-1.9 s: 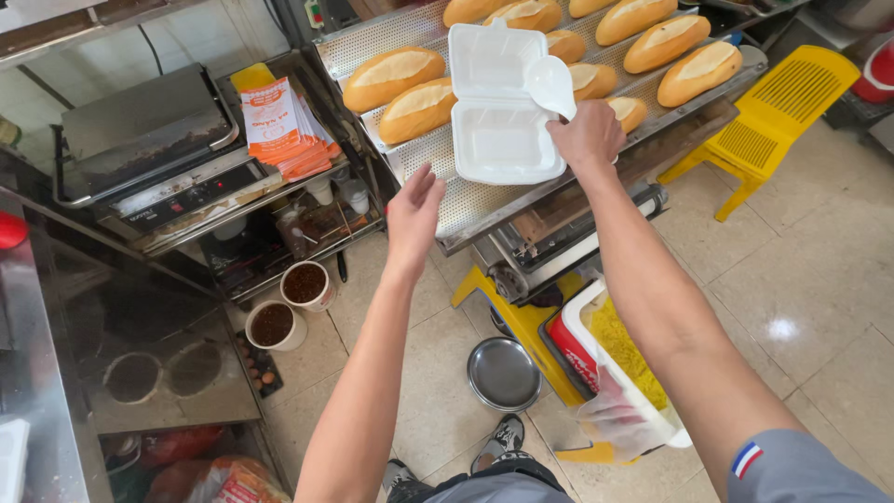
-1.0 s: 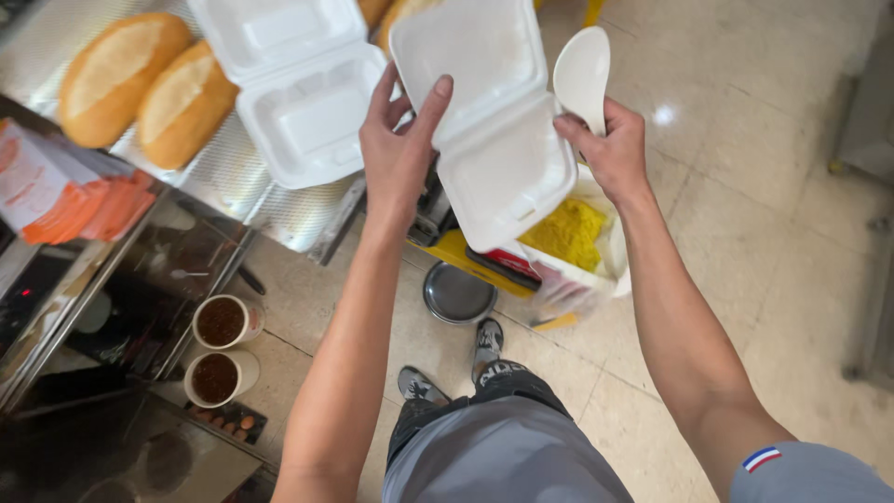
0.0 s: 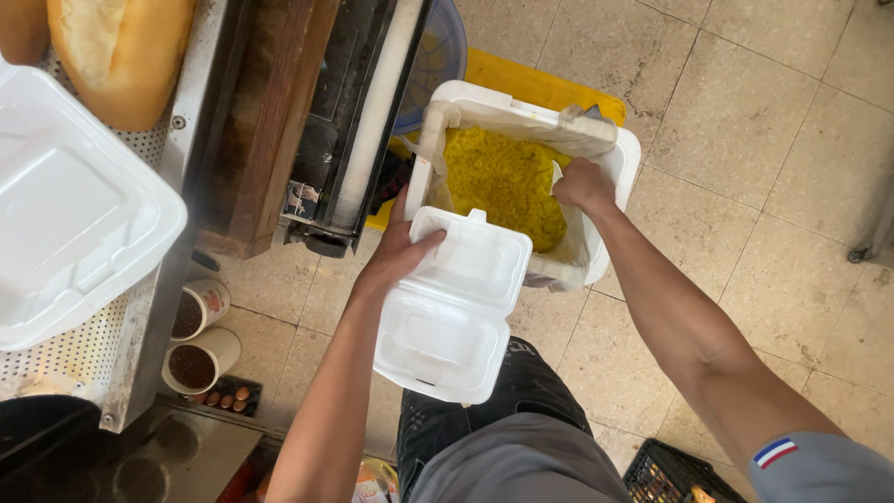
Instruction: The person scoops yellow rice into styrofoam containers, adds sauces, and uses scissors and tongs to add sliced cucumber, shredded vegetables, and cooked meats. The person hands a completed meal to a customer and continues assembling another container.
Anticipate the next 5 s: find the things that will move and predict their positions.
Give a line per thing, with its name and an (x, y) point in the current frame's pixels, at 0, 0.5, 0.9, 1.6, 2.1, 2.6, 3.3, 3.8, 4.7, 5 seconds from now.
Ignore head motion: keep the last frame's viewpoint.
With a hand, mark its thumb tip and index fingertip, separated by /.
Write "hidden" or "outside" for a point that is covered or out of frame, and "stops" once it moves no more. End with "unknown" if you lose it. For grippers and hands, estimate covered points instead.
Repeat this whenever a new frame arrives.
white styrofoam clamshell container: (454, 300) (449, 308) (446, 301) (418, 284) (458, 295) (473, 303) (444, 282) (408, 271) (381, 278) (369, 285)
white plastic rice paddle: (557, 176) hidden hidden hidden (506, 232) (490, 235) (455, 234) (489, 183) (421, 174) (402, 168)
left hand: (444, 233)/(413, 184) (438, 238)/(423, 202) (432, 238)/(418, 203) (370, 228)/(385, 229) (386, 221)/(428, 218) (390, 219)/(431, 216) (350, 225)/(393, 219) (304, 236)/(344, 234) (256, 269)/(309, 242) (241, 289)/(295, 254)
right hand: (560, 188)/(570, 179) (526, 189)/(523, 194) (510, 196)/(506, 200) (530, 233)/(519, 238) (554, 258)/(530, 242) (545, 264)/(514, 230) (510, 259)/(486, 228) (507, 191)/(502, 185) (444, 172)/(434, 164) (425, 169)/(413, 162)

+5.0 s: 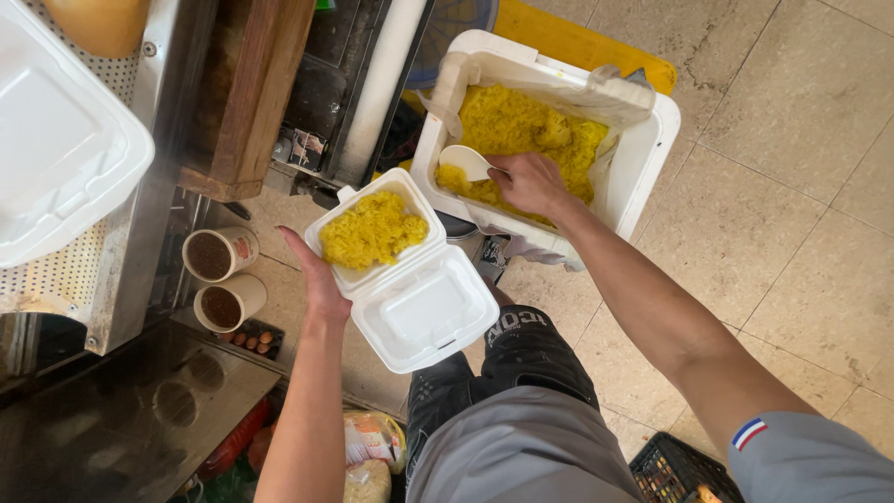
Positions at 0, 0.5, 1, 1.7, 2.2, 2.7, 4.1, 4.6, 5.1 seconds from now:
white styrofoam clamshell container: (400, 268) (398, 274) (549, 243) (513, 364) outside outside outside hidden hidden
white styrofoam clamshell container: (53, 140) (53, 140) (53, 140) (53, 140) (53, 140) hidden (7, 33) (81, 223) (372, 363)
white plastic rice paddle: (468, 165) (458, 187) (583, 144) (710, 157) (139, 205) outside (121, 10) (297, 161) (548, 276)
left hand: (283, 235)/(341, 215) (284, 238)/(339, 222) (425, 164)/(479, 151) (340, 203)/(420, 154) (0, 475)/(9, 394) outside outside outside (361, 277)/(366, 272)
right hand: (491, 174)/(481, 162) (480, 197)/(473, 194) (602, 199)/(608, 151) (685, 228)/(637, 194) (161, 314)/(126, 273) outside (136, 92)/(171, 70) (299, 225)/(316, 224) (555, 302)/(568, 288)

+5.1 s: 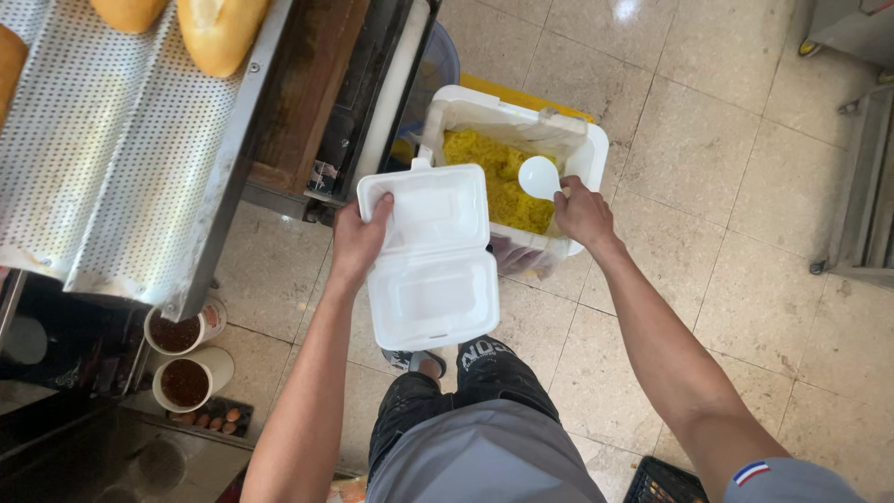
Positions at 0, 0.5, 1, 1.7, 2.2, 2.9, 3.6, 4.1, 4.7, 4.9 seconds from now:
white styrofoam clamshell container: (429, 256) (456, 257) (459, 259) (441, 268) (425, 276) (469, 247) (397, 264) (417, 238) stops
white plastic rice paddle: (542, 179) (560, 205) hidden hidden (527, 200) (524, 164) (501, 175) (493, 177) (470, 178) (472, 182)
left hand: (391, 196)/(391, 199) (441, 195)/(428, 160) (442, 203)/(428, 165) (411, 216)/(413, 213) (381, 222)/(388, 223) (390, 184)/(427, 178) (312, 224)/(347, 211) (332, 207)/(364, 196) (326, 210)/(357, 195) (325, 215)/(355, 200)
right hand: (556, 197)/(562, 185) (568, 206)/(574, 201) (536, 204)/(535, 209) (513, 206)/(512, 215) (536, 209)/(545, 223) (556, 199)/(547, 173) (515, 198)/(513, 188) (501, 196)/(499, 192) (486, 191)/(483, 188) (494, 193)/(487, 187)

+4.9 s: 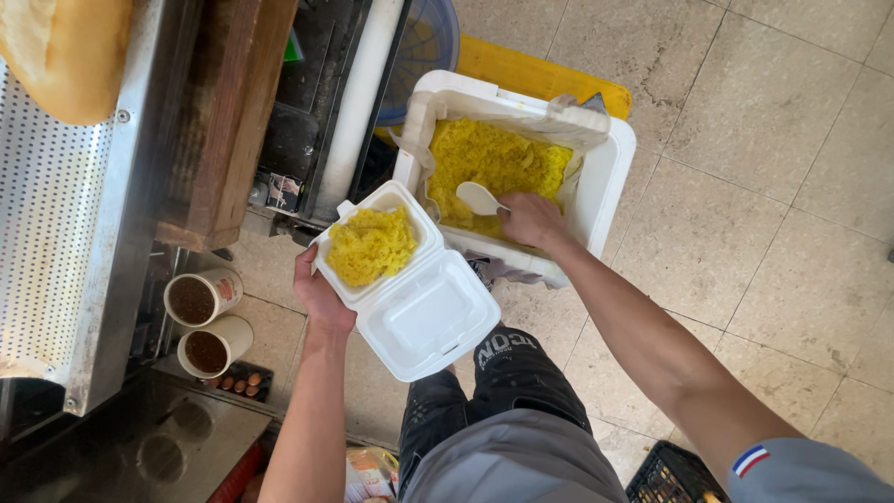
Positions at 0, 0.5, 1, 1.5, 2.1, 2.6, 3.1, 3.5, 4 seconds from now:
white styrofoam clamshell container: (405, 278) (402, 277) (401, 279) (472, 255) (505, 245) (143, 348) outside outside outside
white plastic rice paddle: (481, 200) (470, 205) (473, 198) (484, 199) (371, 225) (204, 262) outside outside outside
left hand: (311, 248)/(347, 228) (304, 249)/(340, 229) (304, 250)/(340, 230) (375, 225)/(416, 199) (339, 240)/(395, 192) (126, 438)/(159, 349) outside outside outside
right hand: (505, 215)/(498, 205) (493, 215)/(483, 206) (496, 211)/(483, 209) (527, 268)/(511, 197) (561, 290)/(544, 260) (161, 374)/(171, 298) outside outside outside

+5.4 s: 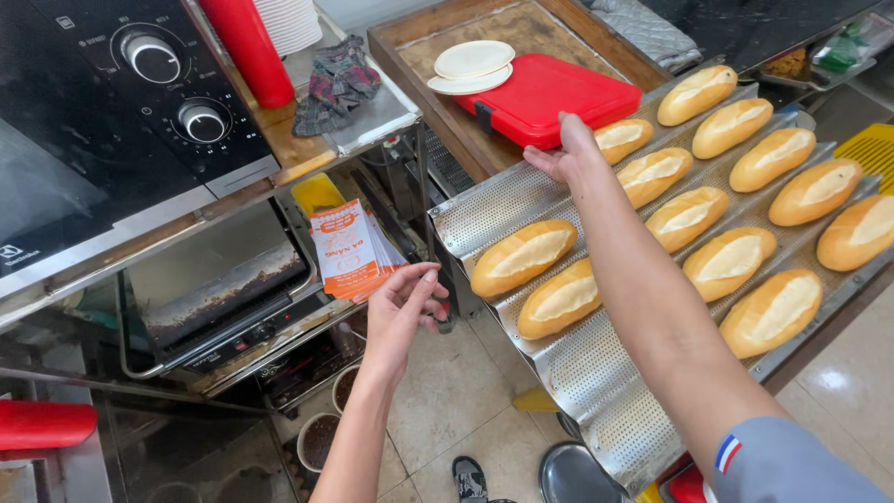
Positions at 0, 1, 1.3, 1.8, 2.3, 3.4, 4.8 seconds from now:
red cooler lid: (552, 98) outside outside outside outside hidden hidden
orange and white paper sandwich bag: (345, 249) (345, 249) (345, 249) (345, 249) (345, 249) (378, 189) (200, 464)
left hand: (431, 278)/(437, 270) (847, 452)/(841, 426) outside outside outside (391, 317)/(382, 339) (169, 430)/(205, 434)
right hand: (559, 113)/(542, 126) outside outside outside outside (410, 212)/(428, 209) (207, 400)/(204, 382)

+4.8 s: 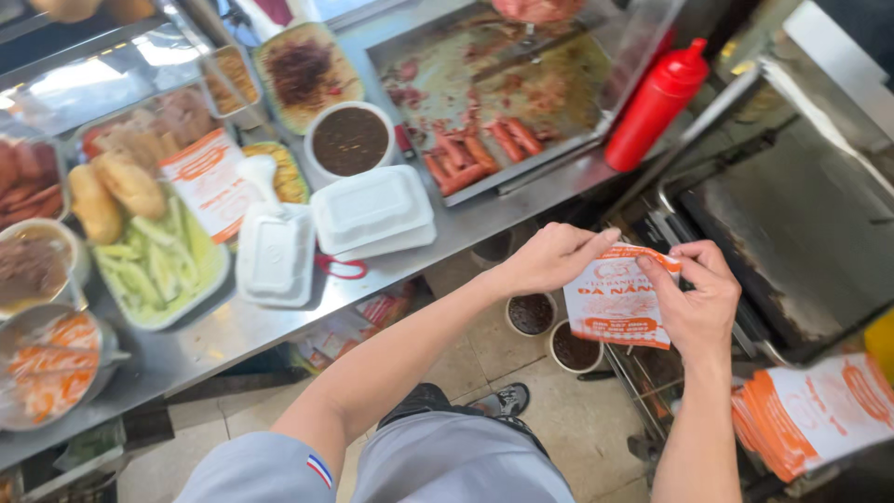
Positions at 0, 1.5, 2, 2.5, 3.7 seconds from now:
orange and white paper sandwich bag: (622, 296) (190, 273) (672, 226) (711, 211) (702, 216)
metal tongs: hidden (327, 148) (737, 262) (728, 290) (726, 388)
sandwich press lid: (789, 231) (789, 231) (789, 231) (843, 197) (812, 198)
left hand: (611, 241)/(597, 260) (189, 302)/(194, 317) (653, 224)/(653, 213) (695, 205)/(699, 196) (686, 210)/(673, 197)
right hand: (641, 262)/(656, 254) (377, 193)/(371, 203) (720, 302)/(705, 299) (727, 314)/(718, 312) (737, 427)/(729, 413)

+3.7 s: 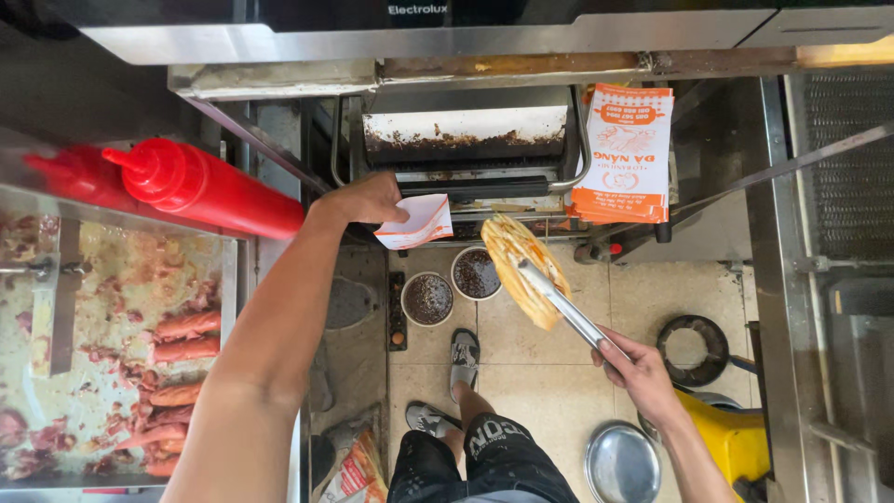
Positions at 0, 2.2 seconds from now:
orange and white paper sandwich bag: (416, 222) outside
toasted flat sandwich: (522, 270) outside
left hand: (405, 219)/(386, 215) outside
right hand: (602, 342)/(589, 324) outside

